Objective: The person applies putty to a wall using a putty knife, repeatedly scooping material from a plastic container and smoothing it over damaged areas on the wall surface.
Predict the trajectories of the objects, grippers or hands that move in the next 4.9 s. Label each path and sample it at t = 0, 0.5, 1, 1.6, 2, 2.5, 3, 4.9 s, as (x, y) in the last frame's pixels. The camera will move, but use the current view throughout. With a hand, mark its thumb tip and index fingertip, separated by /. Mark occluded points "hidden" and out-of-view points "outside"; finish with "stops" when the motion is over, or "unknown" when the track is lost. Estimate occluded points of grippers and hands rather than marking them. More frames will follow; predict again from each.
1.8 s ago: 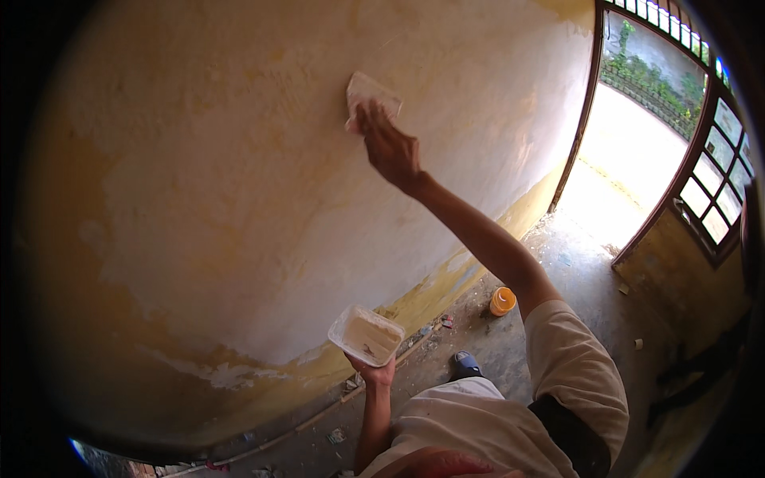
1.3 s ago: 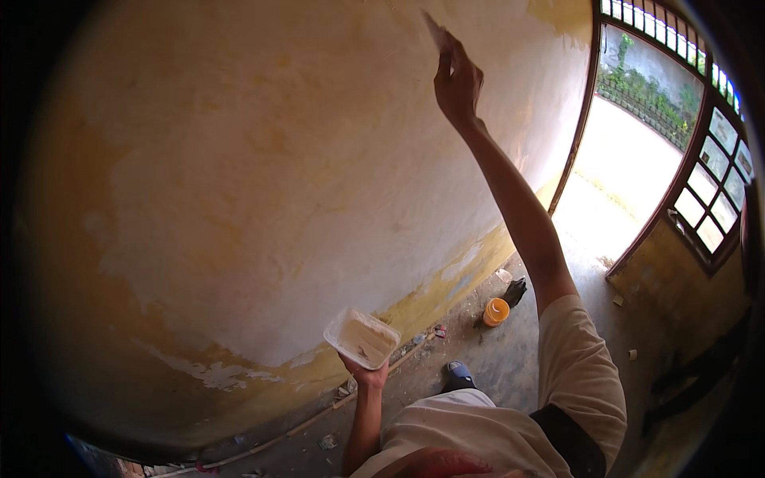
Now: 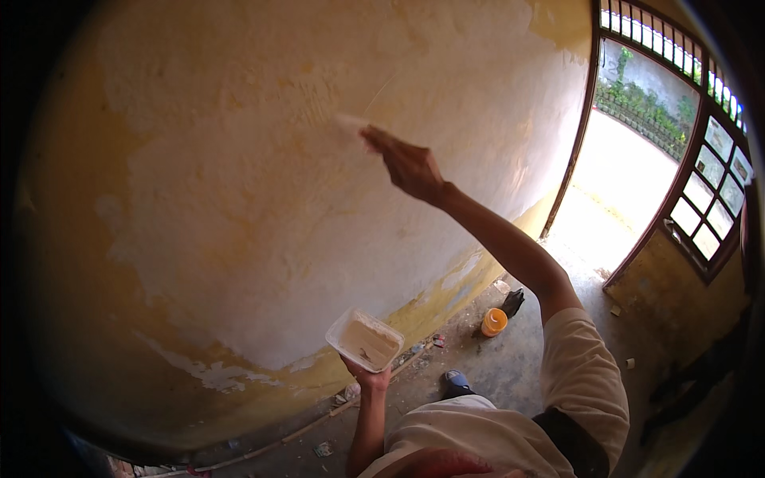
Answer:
pink plastic putty scraper: (357, 129) (323, 219) outside (450, 10) (315, 188) (319, 40) (435, 0) (372, 364)
clear plastic putty container: (365, 341) (365, 342) (365, 340) (365, 341) (366, 341) (366, 341) (364, 342) (370, 362)
left hand: (340, 346)/(352, 327) (341, 348)/(354, 329) (341, 347)/(354, 326) (340, 349)/(354, 329) (341, 348)/(355, 328) (342, 346)/(356, 326) (340, 349)/(353, 329) (345, 369)/(368, 350)
right hand: (385, 151)/(369, 134) (342, 232)/(316, 225) (390, 13)/outside (452, 21)/(453, 9) (341, 192)/(314, 186) (324, 69)/(308, 43) (436, 20)/(436, 1) (381, 360)/(390, 362)

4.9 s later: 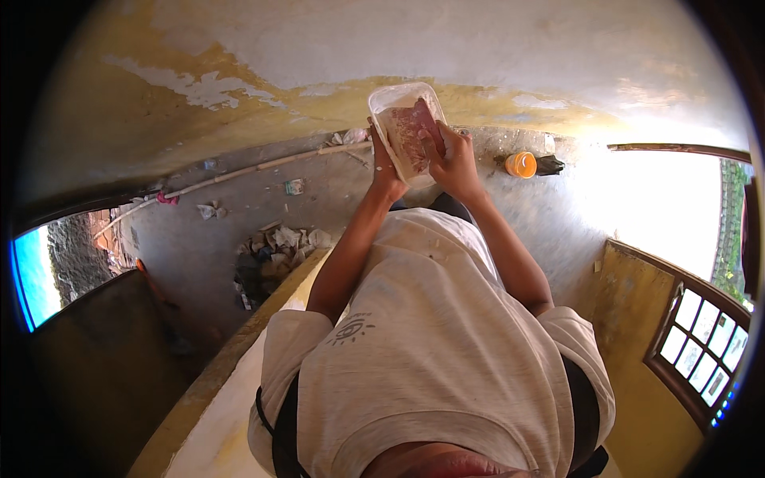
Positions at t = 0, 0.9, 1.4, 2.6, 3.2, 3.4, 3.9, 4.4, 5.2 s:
pink plastic putty scraper: (412, 134) (463, 116) hidden hidden hidden hidden hidden hidden hidden
clear plastic putty container: (406, 128) (425, 121) (471, 88) (465, 91) (468, 89) (467, 85) (460, 88) (453, 88) (463, 90)
left hand: (372, 122)/(412, 111) (404, 115)/(432, 100) (432, 71)/(469, 64) (433, 78)/(464, 68) (432, 75)/(465, 64) (426, 77)/(456, 61) (425, 78)/(452, 64) (423, 79)/(449, 67) (432, 78)/(459, 66)
right hand: (426, 135)/(434, 144) (487, 123)/(478, 117) unknown

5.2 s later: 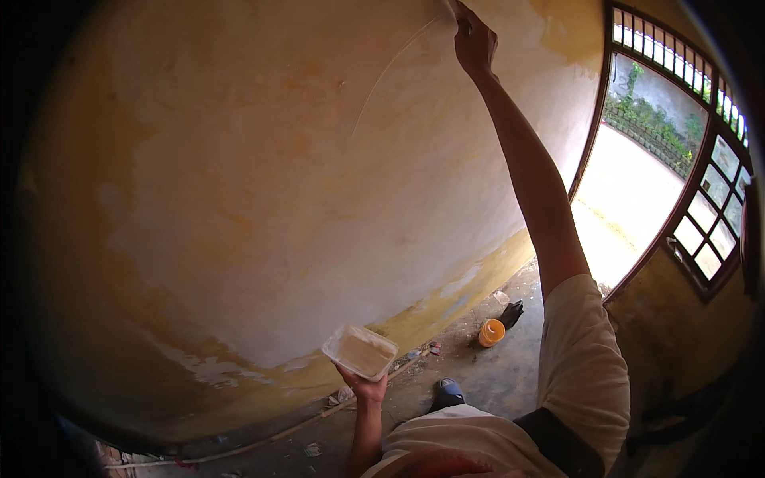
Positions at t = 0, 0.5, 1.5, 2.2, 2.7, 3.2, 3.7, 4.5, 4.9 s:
pink plastic putty scraper: (453, 10) (320, 245) (373, 188) (371, 191) (340, 217) (447, 99) (405, 165) (433, 211) (419, 208)
right hand: (458, 20)/(455, 4) (346, 245)/(320, 239) (397, 206)/(387, 190) (392, 210)/(385, 194) (350, 235)/(341, 216) (438, 123)/(443, 107) (416, 183)/(414, 166) (435, 230)/(435, 222) (411, 230)/(417, 213)

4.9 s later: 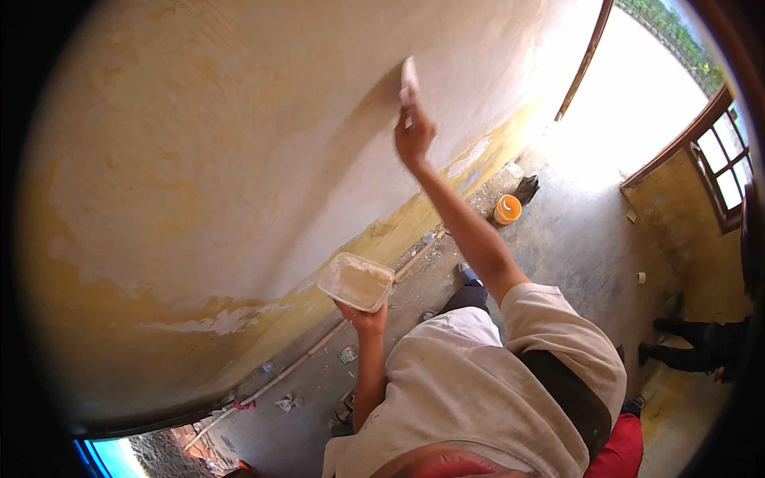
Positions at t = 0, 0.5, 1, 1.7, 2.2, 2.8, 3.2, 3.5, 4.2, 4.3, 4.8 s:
pink plastic putty scraper: (409, 84) (451, 113) (338, 174) (390, 135) (438, 141) (397, 180) (432, 112) (343, 219) (351, 198) (342, 218) (469, 87)
clear plastic putty container: (356, 282) (354, 291) (351, 298) (351, 304) (352, 306) (349, 305) (353, 309) (347, 301) (348, 304) (347, 300) (356, 296)
left hand: (332, 291)/(345, 270) (331, 298)/(344, 275) (332, 307)/(342, 286) (333, 313)/(344, 291) (335, 312)/(346, 292) (333, 311)/(344, 292) (336, 316)/(347, 297) (332, 312)/(342, 291) (333, 311)/(343, 291) (331, 309)/(341, 289) (338, 304)/(350, 284)
right hand: (402, 113)/(406, 90) (446, 127)/(448, 115) (354, 191)/(343, 171) (386, 158)/(390, 136) (433, 153)/(438, 141) (403, 195)/(402, 178) (425, 135)/(431, 116) (360, 230)/(346, 210) (360, 219)/(355, 195) (356, 233)/(347, 210) (459, 112)/(465, 96)

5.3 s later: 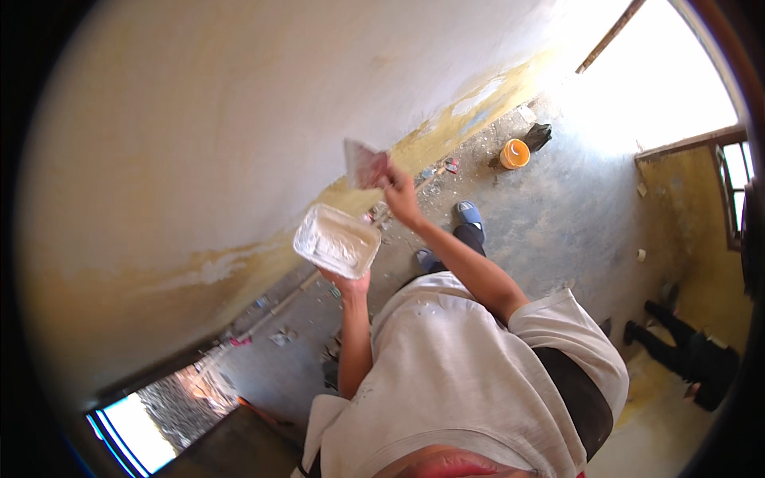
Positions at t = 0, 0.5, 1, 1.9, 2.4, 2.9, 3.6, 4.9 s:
pink plastic putty scraper: (365, 165) (396, 209) (401, 202) (426, 177) (448, 154) (455, 145) (473, 121) (339, 6)
clear plastic putty container: (337, 240) (376, 219) (395, 209) (420, 180) (441, 160) (447, 152) (423, 173) (349, 188)
left hand: (315, 251)/(326, 226) (340, 221)/(365, 198) (356, 207)/(391, 182) (393, 177)/(420, 157) (401, 149)/(442, 139) (409, 146)/(444, 133) (398, 181)/(416, 161) (317, 197)/(335, 171)
right hand: (376, 176)/(371, 170) (408, 200)/(416, 200) (407, 196)/(412, 194) (436, 175)/(443, 178) (452, 147)/(462, 160) (461, 137)/(461, 149) (493, 118)/(481, 115) (374, 17)/(359, 14)

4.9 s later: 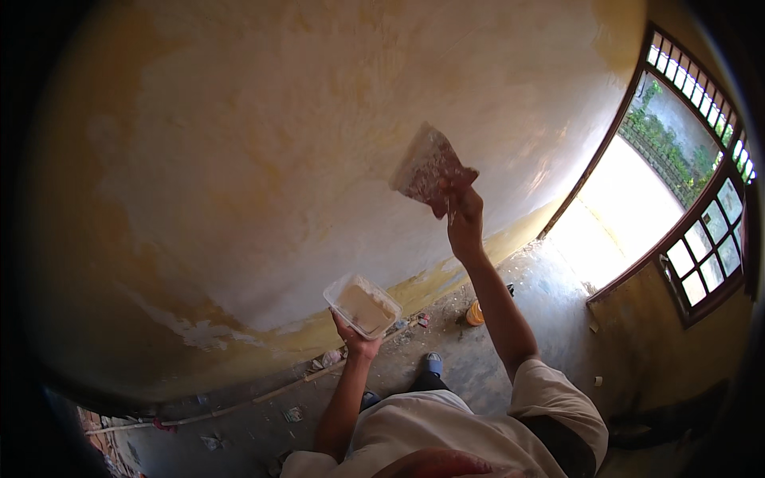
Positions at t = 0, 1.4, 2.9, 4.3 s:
pink plastic putty scraper: (432, 171) (403, 17) (364, 23) outside
right hand: (448, 185)/(439, 180) (403, 51)/(401, 30) (387, 41)/(372, 29) outside

